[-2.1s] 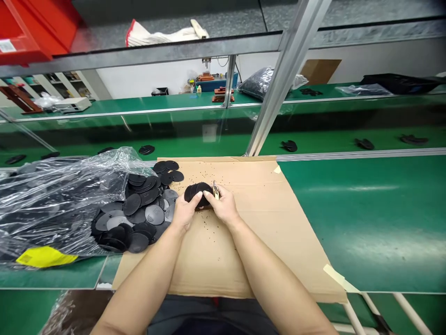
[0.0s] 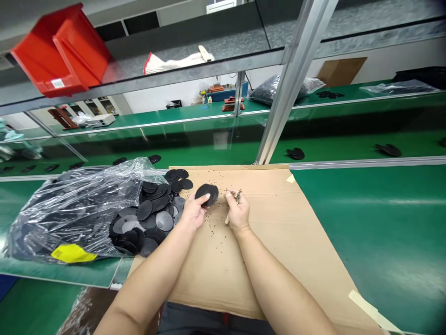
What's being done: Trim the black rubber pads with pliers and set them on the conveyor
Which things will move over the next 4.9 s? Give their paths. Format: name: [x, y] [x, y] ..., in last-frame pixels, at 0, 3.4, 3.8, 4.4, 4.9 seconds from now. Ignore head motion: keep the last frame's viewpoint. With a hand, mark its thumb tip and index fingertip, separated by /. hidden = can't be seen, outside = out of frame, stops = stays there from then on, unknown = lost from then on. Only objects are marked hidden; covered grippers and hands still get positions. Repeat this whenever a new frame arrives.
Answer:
pliers with cream handles: [233, 203] [235, 201] [228, 205] [216, 201] [215, 201]
black rubber pad set: [206, 195] [175, 159] stops
black rubber pad set: hidden [218, 186] [212, 195] [195, 194] [196, 195]
left hand: [209, 193]/[204, 186] [221, 203]/[213, 189] [215, 200]/[212, 194] [199, 191]/[196, 188] [199, 192]/[196, 189]
right hand: [226, 193]/[225, 191] [224, 191]/[231, 188] [215, 194]/[221, 187] [212, 205]/[213, 192] [215, 205]/[212, 195]

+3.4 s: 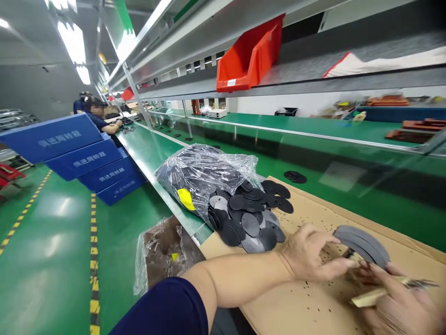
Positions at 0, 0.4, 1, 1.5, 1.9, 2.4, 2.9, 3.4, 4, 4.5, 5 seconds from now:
pliers with cream handles: [390, 290] [372, 284] [340, 259] [336, 258] [335, 259] [337, 261] [320, 260] [319, 263] [363, 269] [361, 259] [359, 249]
black rubber pad set: [361, 245] [331, 246] [305, 228] [306, 230] [305, 229] [309, 229] [303, 238] [306, 244] [322, 237] [319, 235] [316, 233]
left hand: [354, 271]/[346, 243] [339, 257]/[328, 244] [316, 229]/[308, 222] [316, 231]/[308, 223] [314, 228]/[306, 223] [312, 223]/[305, 218] [316, 232]/[319, 232] [321, 234]/[318, 235] [326, 235]/[320, 230] unknown
right hand: [371, 260]/[385, 264] [350, 252]/[363, 250] [331, 260]/[338, 244] [334, 263]/[332, 246] [338, 270]/[329, 247] [333, 265]/[328, 246] [318, 266]/[314, 246] [331, 281]/[313, 254] [341, 261]/[340, 247] [250, 234]/[258, 226] [323, 236]/[328, 231]

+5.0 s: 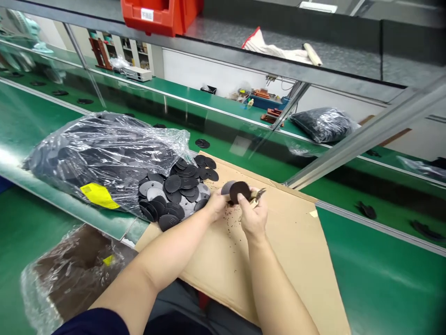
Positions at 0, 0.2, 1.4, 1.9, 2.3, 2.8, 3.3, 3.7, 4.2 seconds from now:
pliers with cream handles: [256, 196] [260, 211] [257, 204] [257, 204] [257, 207] [255, 208] [251, 210] [249, 211] [258, 208]
black rubber pad set: [233, 191] [232, 191] [237, 195] [237, 197] [238, 200] [235, 194] [237, 199] [237, 200] [236, 196]
black oval rubber pad: [240, 192] [251, 196] [247, 199] [247, 201] [248, 204] hidden hidden hidden hidden
right hand: [239, 194]/[241, 189] [251, 198]/[251, 196] [248, 199]/[250, 201] [248, 199]/[245, 200] [246, 202]/[246, 204] [247, 201]/[244, 197] [243, 205]/[241, 199] [244, 206]/[240, 202] [252, 201]/[249, 198]

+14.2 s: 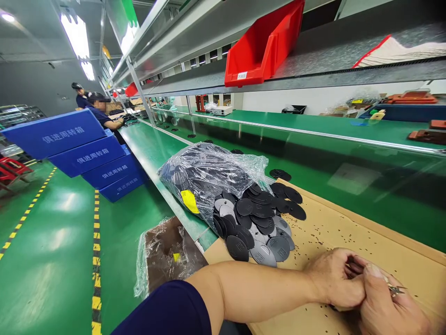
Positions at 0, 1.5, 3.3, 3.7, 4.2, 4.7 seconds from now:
pliers with cream handles: [394, 290] [393, 289] [368, 288] [373, 289] stops
left hand: [376, 291]/[370, 269] [379, 290]/[372, 269] [371, 285]/[356, 272] [368, 283]/[357, 272] [374, 285]/[359, 274] [370, 285]/[362, 276]
right hand: [362, 267]/[353, 259] [361, 267]/[354, 259] [351, 269]/[350, 264] [357, 273]/[352, 266] [358, 273]/[352, 268] [357, 273]/[353, 276]

